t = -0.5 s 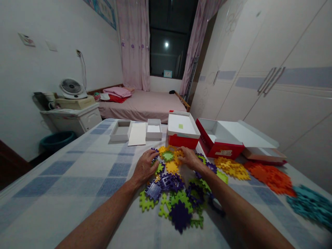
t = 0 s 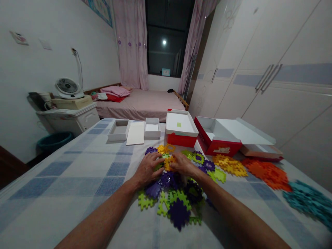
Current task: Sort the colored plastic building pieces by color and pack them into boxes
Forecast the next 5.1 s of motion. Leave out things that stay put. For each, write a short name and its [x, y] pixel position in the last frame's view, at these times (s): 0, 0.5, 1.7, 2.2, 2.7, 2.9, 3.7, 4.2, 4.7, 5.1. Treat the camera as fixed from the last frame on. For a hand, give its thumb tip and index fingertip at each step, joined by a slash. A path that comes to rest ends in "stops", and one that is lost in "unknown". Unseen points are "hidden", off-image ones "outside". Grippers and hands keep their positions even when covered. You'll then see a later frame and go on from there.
solid yellow square piece: [168, 163] [171, 163] [217, 160] hidden hidden hidden hidden hidden hidden hidden
solid green square piece: [165, 157] [163, 160] [151, 149] [144, 154] [145, 154] [146, 155] [147, 156] [145, 154] stops
bunch of yellow pieces: [165, 149] [165, 149] [165, 149] [163, 151] [168, 153] [165, 153] [192, 154] [223, 162] hidden hidden
left hand: [163, 168]/[166, 161] [161, 165]/[158, 165] [150, 153]/[149, 151] [146, 154]/[147, 150] [156, 157]/[157, 155] [151, 154]/[153, 152] [149, 155]/[151, 153] [153, 157]/[152, 153] [146, 154]/[149, 150] [147, 153]/[150, 150]
right hand: [171, 164]/[169, 162] [171, 164]/[170, 161] [218, 150]/[214, 147] [169, 151]/[169, 148] [171, 152]/[172, 143] [165, 158]/[163, 146] [194, 155]/[190, 145] [228, 153]/[226, 144] [156, 184]/[149, 184] [149, 175]/[157, 167]

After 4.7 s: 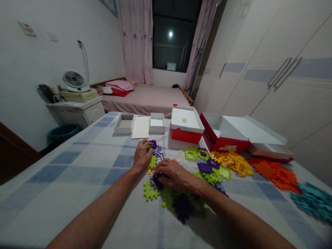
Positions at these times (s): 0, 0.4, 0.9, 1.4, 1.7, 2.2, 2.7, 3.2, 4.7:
yellow ring piece: hidden [159, 163] [168, 156] [187, 148] [202, 150] [189, 163] [180, 166] [232, 151] hidden
yellow ring piece: hidden hidden hidden [179, 178] [174, 172] [170, 160] [179, 169] [232, 151] hidden
left hand: [151, 148]/[154, 145] [152, 147]/[155, 144] [152, 146]/[154, 143] [180, 185]/[189, 171] [174, 176]/[180, 161] [167, 160]/[171, 153] [176, 166]/[179, 161] [165, 154]/[168, 152] [166, 158]/[169, 157]
right hand: [161, 178]/[154, 177] [154, 169]/[162, 161] [169, 157]/[167, 153] [190, 144]/[186, 142] [207, 144]/[202, 142] [191, 159]/[188, 155] [182, 167]/[181, 167] [235, 145]/[234, 144] [220, 172]/[216, 166]

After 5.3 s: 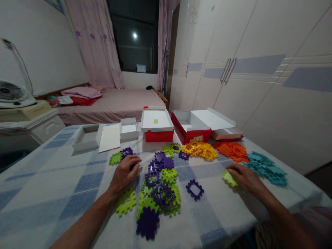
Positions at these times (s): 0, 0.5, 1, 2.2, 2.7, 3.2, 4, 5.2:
solid lime square piece: [229, 178] [241, 181] stops
bunch of green open pieces: [170, 149] [170, 149] [169, 150] [184, 138] [229, 174] stops
small solid purple piece: [168, 163] [168, 163] [168, 163] [168, 163] [168, 163] [168, 163] [168, 163] [167, 152]
right hand: [228, 170]/[225, 171] [188, 154]/[184, 148] [173, 150]/[172, 141] [185, 140]/[184, 136] [230, 173]/[224, 162] [192, 156]/[183, 154] [188, 162]/[183, 160] [164, 151]/[164, 147]

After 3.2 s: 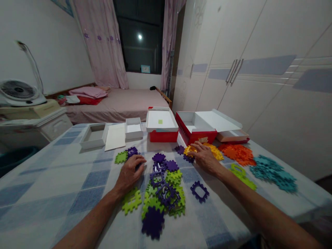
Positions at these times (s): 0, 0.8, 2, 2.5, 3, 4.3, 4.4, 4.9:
small solid purple piece: [172, 166] [172, 166] [172, 152] [172, 152] hidden hidden hidden hidden
purple gear piece: [159, 158] [159, 158] [159, 158] [156, 157] [170, 148] hidden hidden hidden
purple window pieces: [158, 168] [158, 168] [158, 168] [154, 173] [157, 170] [172, 152] [172, 152] hidden
purple square frame piece: [200, 191] [200, 191] [200, 191] [200, 191] [200, 191] [200, 191] [200, 191] [202, 179]
left hand: [144, 164]/[147, 163] [145, 164]/[147, 163] [146, 166]/[149, 164] [157, 178]/[158, 169] [151, 170]/[156, 164] [141, 160]/[146, 157] [141, 160]/[146, 157] [136, 158]/[140, 155]
right hand: [197, 157]/[188, 155] [193, 164]/[188, 161] [169, 152]/[169, 147] [158, 165]/[161, 162] [167, 152]/[168, 145] [179, 149]/[176, 142] [189, 164]/[185, 157] [201, 184]/[200, 174]

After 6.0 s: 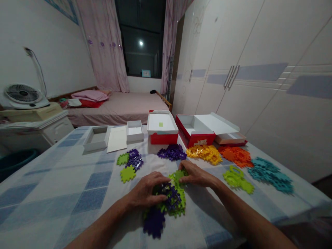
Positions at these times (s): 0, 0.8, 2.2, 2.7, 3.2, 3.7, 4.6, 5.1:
small stack of green pieces: [179, 177] [202, 179] [233, 179] hidden hidden hidden hidden hidden
purple open square piece: [169, 194] [146, 165] hidden hidden hidden hidden hidden hidden
purple open square piece: hidden [169, 195] [148, 166] [148, 165] [148, 165] [146, 165] [148, 164] [160, 155]
large stack of green pieces: hidden [174, 199] [168, 191] [203, 173] [227, 175] [228, 178] stops
few green square pieces: hidden hidden hidden [176, 197] [176, 197] [174, 196] [175, 187] [172, 181]
left hand: [166, 199]/[171, 182] [150, 166]/[153, 158] [153, 169]/[153, 159] [153, 169]/[152, 159] [151, 168]/[151, 158] [151, 167]/[150, 158] [151, 167]/[151, 158] [164, 160]/[164, 149]
right hand: [181, 182]/[180, 173] [199, 171]/[200, 173] [174, 203]/[169, 174] [203, 180]/[201, 164] [229, 169]/[230, 162] [174, 225]/[166, 183] [174, 199]/[170, 176] [170, 186]/[173, 184]

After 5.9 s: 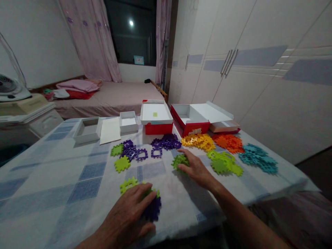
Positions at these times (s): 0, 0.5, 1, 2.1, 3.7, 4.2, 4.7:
solid green square piece: [117, 150] [117, 150] [117, 150] [117, 161] hidden hidden hidden
purple open square piece: [141, 154] [141, 154] [141, 154] [141, 154] [141, 154] [143, 155] [165, 145]
purple open square piece: [157, 153] [157, 153] [157, 153] [157, 153] [157, 153] [157, 153] [169, 146]
few green square pieces: [180, 163] [203, 163] [209, 164] stops
solid purple square piece: [153, 209] [152, 198] [154, 145] [155, 144] [155, 144] [155, 144] hidden
bunch of green square pieces: hidden hidden [142, 197] [143, 194] [148, 173] [182, 175] [180, 178]
cluster of purple pieces: [129, 149] [129, 149] [129, 149] [129, 149] [129, 149] [130, 154] [162, 143]
left hand: [149, 220]/[157, 193] [153, 207]/[156, 186] [152, 147]/[148, 133] [117, 164]/[117, 153] [145, 168]/[146, 172] [133, 152]/[125, 145] [159, 140]/[155, 134]
right hand: [179, 165]/[177, 151] [197, 163]/[194, 155] [144, 211]/[140, 188] [144, 201]/[142, 193] [153, 166]/[153, 163] [186, 168]/[185, 166] [185, 172]/[185, 169]

